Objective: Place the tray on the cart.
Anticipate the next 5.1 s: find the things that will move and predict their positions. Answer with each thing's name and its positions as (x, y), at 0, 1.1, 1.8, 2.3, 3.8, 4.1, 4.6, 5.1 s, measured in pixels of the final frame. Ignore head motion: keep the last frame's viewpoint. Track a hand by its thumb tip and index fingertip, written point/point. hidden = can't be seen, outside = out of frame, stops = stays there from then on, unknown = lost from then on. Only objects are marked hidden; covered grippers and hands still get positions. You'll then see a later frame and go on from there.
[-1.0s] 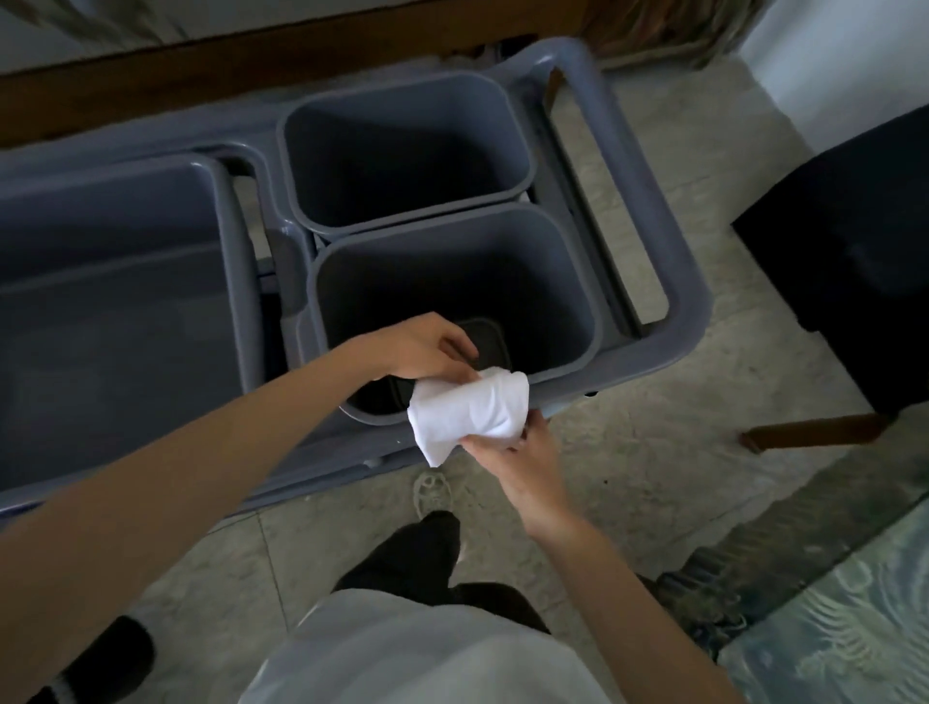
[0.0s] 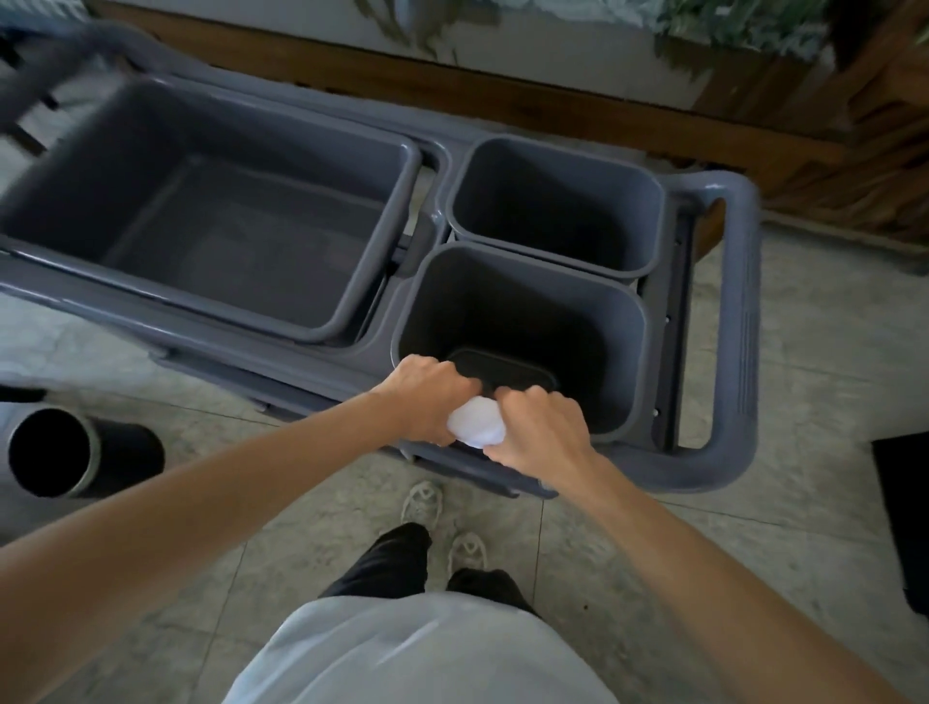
left hand: (462, 422)/(469, 395) outside unknown
right hand: (486, 436)/(501, 404) outside outside outside outside outside outside outside

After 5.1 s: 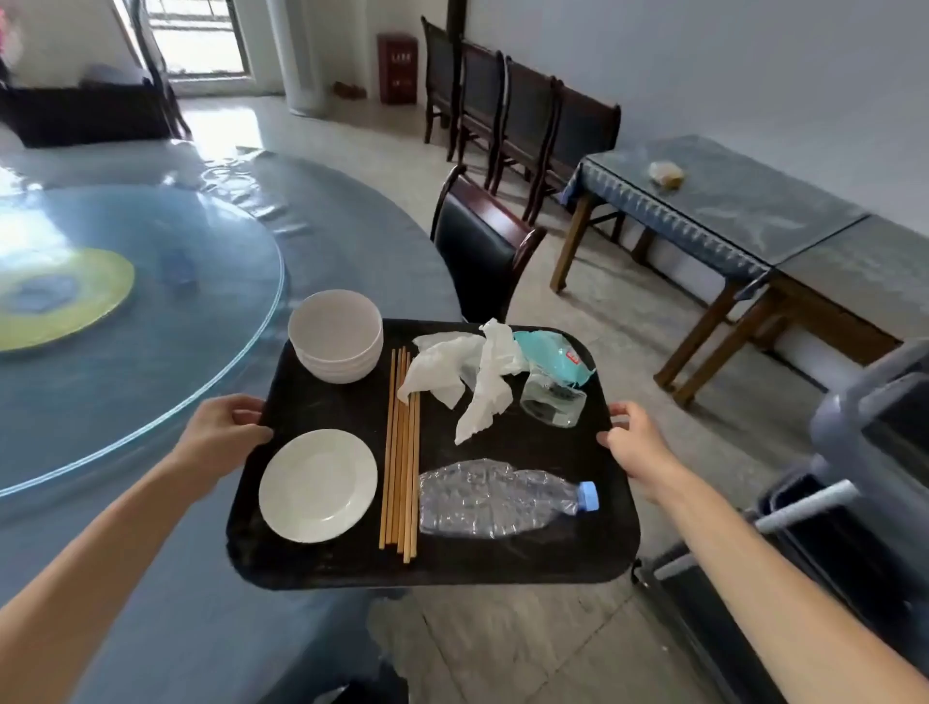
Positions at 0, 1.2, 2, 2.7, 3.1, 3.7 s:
black tray with dishes and litter: (436, 451) outside outside outside stops
left hand: (262, 444)/(271, 420) (847, 408)/(857, 416) outside outside outside/(906, 400) outside/(921, 397)
right hand: (606, 435)/(605, 412) outside outside outside outside outside

